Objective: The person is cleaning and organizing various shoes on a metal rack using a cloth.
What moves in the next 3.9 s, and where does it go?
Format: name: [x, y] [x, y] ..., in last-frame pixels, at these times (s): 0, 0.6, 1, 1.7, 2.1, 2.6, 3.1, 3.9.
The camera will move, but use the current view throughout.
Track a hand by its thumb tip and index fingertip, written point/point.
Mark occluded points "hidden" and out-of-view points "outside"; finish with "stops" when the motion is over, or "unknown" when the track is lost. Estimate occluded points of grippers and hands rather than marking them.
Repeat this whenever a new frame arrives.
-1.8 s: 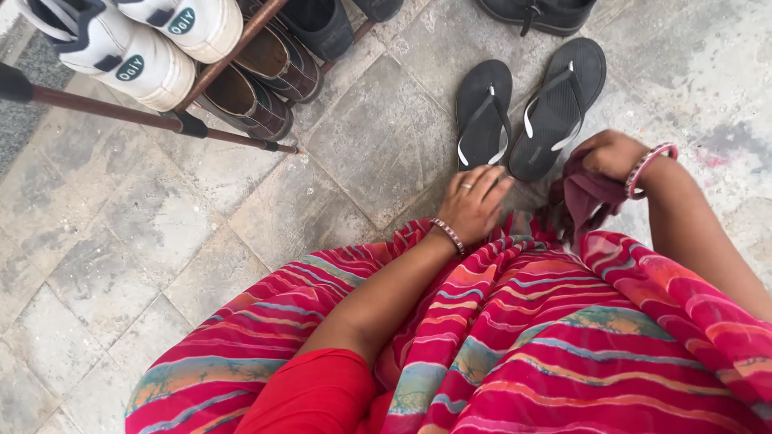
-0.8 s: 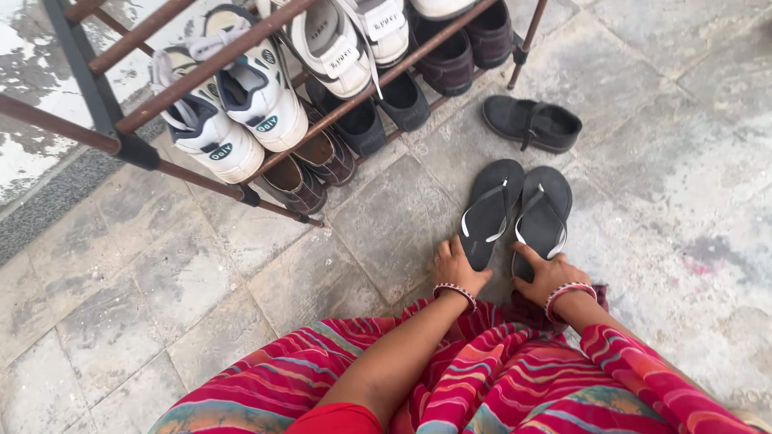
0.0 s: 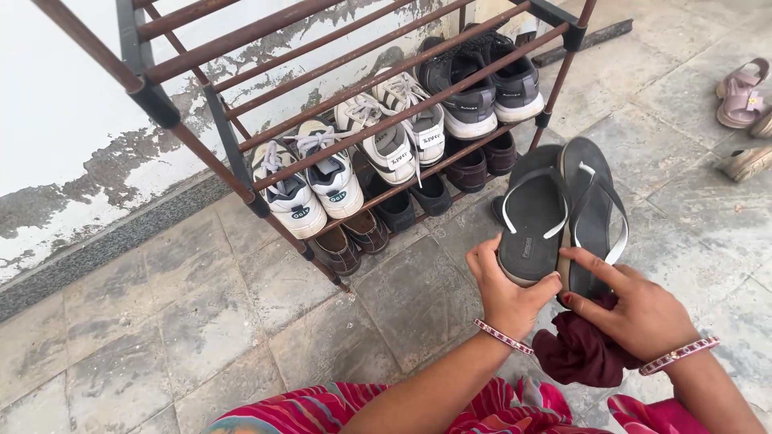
black flip-flop with white-tipped straps: [532, 217] [481, 42] outside outside outside [502, 42] hidden hidden
black flip-flop with white-tipped straps: [589, 215] [540, 31] outside outside outside [547, 45] hidden hidden
maroon cloth: [581, 351] [548, 169] [543, 96] [542, 72] [551, 76] [525, 120] [521, 224] [678, 421]
left hand: [554, 276]/[502, 236] [520, 97]/[459, 62] [517, 47]/[464, 8] [519, 42]/outside [519, 45]/outside [505, 59]/[489, 23] [514, 151]/[498, 115] [708, 419]/[700, 387]
right hand: [562, 303]/[568, 249] [527, 106]/[519, 53] [526, 37]/outside [556, 6]/outside [555, 13]/outside [542, 70]/[561, 32] [535, 192]/[574, 155] [714, 412]/[718, 402]

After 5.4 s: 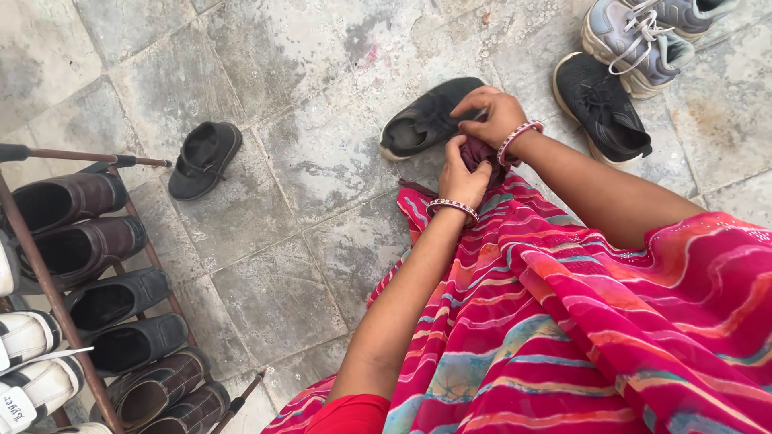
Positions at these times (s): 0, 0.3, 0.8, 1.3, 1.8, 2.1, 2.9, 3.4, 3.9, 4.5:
maroon cloth: [480, 157] [546, 169] [482, 174] [477, 180] [433, 192] [440, 93] [462, 135] [452, 170] [437, 121] [459, 140]
black lace-up sneaker: [432, 117] [404, 127] [404, 127] [378, 135] [349, 141] [320, 165] stops
black lace-up sneaker: [601, 108] [588, 105] [491, 102] [481, 81] [429, 122] [427, 134] [442, 149] [446, 148] [438, 152] [437, 149]
left hand: [488, 163]/[461, 136] [534, 176]/[536, 144] [450, 165]/[440, 134] [391, 178]/[393, 176] [387, 176]/[380, 166] [424, 195]/[420, 171] [419, 195]/[422, 178] [434, 185]/[435, 183] [419, 178]/[425, 175] [410, 177]/[419, 177]
right hand: [463, 127]/[457, 114] [555, 132]/[588, 110] [478, 137]/[486, 114] [486, 141]/[483, 120] [412, 170]/[398, 145] [422, 32]/[429, 34] [459, 108]/[442, 108] [446, 158]/[431, 146] [431, 91]/[415, 80] [453, 125]/[443, 116]

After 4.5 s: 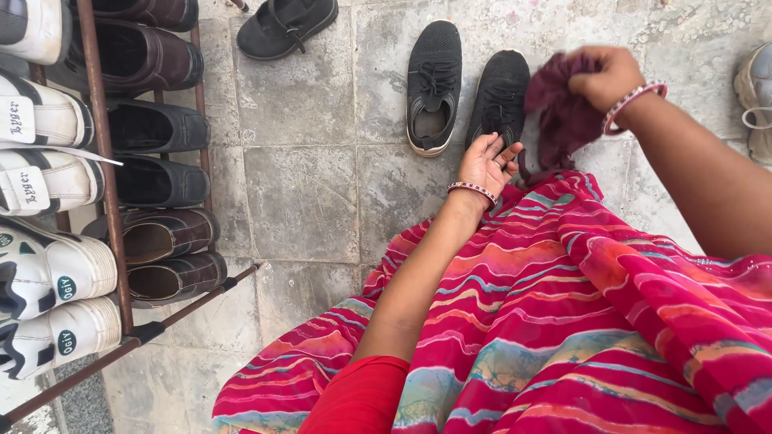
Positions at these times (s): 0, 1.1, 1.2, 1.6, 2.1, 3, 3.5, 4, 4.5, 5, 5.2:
maroon cloth: [564, 108] [527, 132] [562, 143] [539, 129] [547, 114] [551, 117] [547, 134] [527, 94] [573, 103] [584, 125] [595, 98]
black lace-up sneaker: [498, 106] [504, 108] [501, 113] [504, 115] [498, 118] [508, 135] [505, 147] [505, 138] [539, 127] [520, 130] [521, 131]
left hand: [492, 134]/[498, 135] [482, 150]/[493, 132] [481, 149]/[491, 132] [491, 150]/[484, 125] [492, 163]/[499, 138] [500, 169]/[479, 151] [481, 170]/[476, 151] [491, 168]/[498, 143] [541, 161]/[552, 153] [520, 144]/[521, 131] [494, 123]/[491, 116]
right hand: [567, 89]/[558, 75] [535, 137]/[512, 128] [567, 109]/[544, 107] [530, 160]/[519, 124] [531, 129]/[511, 100] [544, 90]/[542, 69] [536, 115]/[522, 95] [506, 108]/[525, 99] [565, 77]/[575, 72] [593, 101]/[599, 95] [628, 53]/[623, 52]

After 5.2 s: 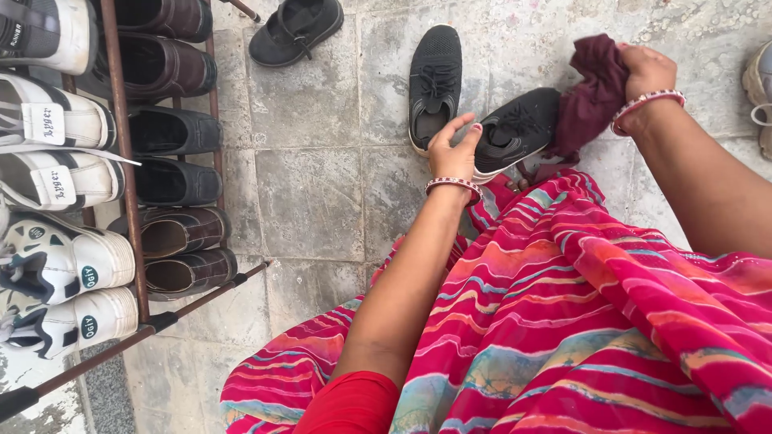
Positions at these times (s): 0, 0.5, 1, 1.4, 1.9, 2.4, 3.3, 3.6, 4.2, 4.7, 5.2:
maroon cloth: [591, 96] [595, 73] [526, 112] [523, 167] [566, 80] [582, 169] [546, 130] [549, 161] [543, 100] [506, 91] [495, 91]
black lace-up sneaker: [513, 133] [504, 121] [497, 118] [500, 111] [513, 141] [492, 129] [502, 133] [506, 131] [496, 110] [488, 126] [434, 138]
left hand: [484, 126]/[482, 118] [478, 149]/[479, 135] [484, 129]/[485, 126] [499, 148]/[499, 133] [507, 169]/[506, 156] [518, 149]/[501, 140] [543, 195]/[518, 153] [540, 192]/[513, 156] [512, 132]/[499, 89] [480, 118]/[470, 87] [474, 144]/[458, 93]
right hand: [623, 49]/[617, 48] outside/[600, 15] [530, 127]/[512, 108] [504, 154]/[490, 140] [574, 44]/[569, 33] [552, 147]/[557, 147] [538, 121]/[525, 93] [552, 165]/[524, 142] [541, 88]/[532, 71] [516, 135]/[499, 108] [529, 109]/[519, 81]

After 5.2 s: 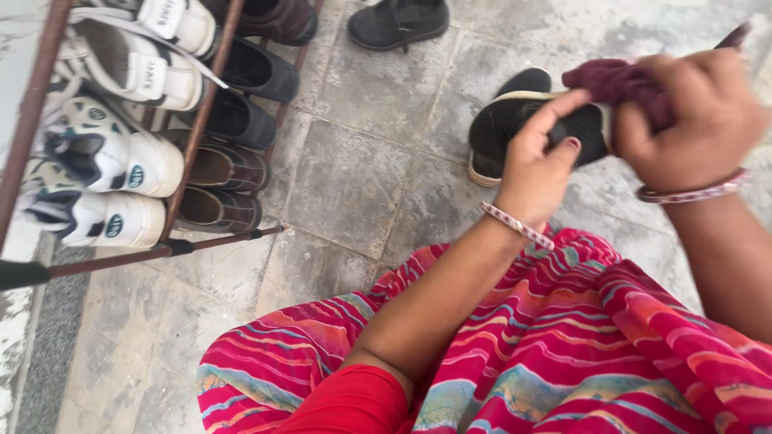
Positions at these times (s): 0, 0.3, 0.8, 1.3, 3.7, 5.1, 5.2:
maroon cloth: [621, 87] [583, 148] [457, 224] [305, 11] [573, 26] outside outside
black lace-up sneaker: [501, 139] [501, 139] [501, 139] [501, 139] [518, 110] [339, 30] [325, 28]
black lace-up sneaker: [537, 130] [455, 132] [236, 43] outside hidden hidden hidden
left hand: [573, 140]/[570, 95] [507, 167]/[522, 141] [387, 155]/[399, 139] outside [524, 143]/[521, 149] [319, 84]/[321, 61] [317, 80]/[317, 60]
right hand: [645, 108]/[649, 79] [564, 141]/[573, 35] [413, 148]/[348, 17] outside [530, 23]/[542, 13] outside [328, 10]/outside

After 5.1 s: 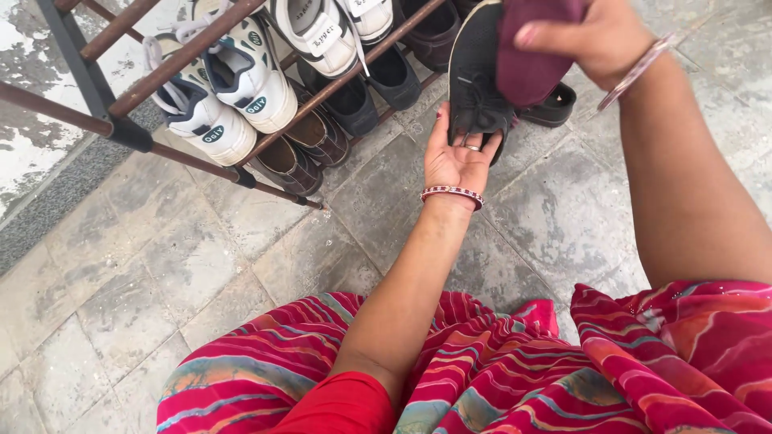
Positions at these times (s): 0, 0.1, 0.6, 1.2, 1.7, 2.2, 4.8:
maroon cloth: [534, 51] [503, 66] [520, 84] [453, 141] [455, 129] [481, 147] hidden
black lace-up sneaker: [479, 84] [469, 75] [469, 112] [466, 105] [405, 151] [413, 223] [488, 229]
left hand: [440, 113]/[449, 97] [441, 110]/[447, 95] [442, 104]/[460, 84] [390, 146]/[422, 117] [392, 169]/[431, 134] [468, 187]/[465, 170] [516, 215]/[486, 186]
right hand: [513, 43]/[507, 11] [492, 71]/[488, 30] [508, 67]/[503, 53] [449, 154]/[443, 125] [456, 138]/[449, 120] [456, 126]/[462, 114] unknown

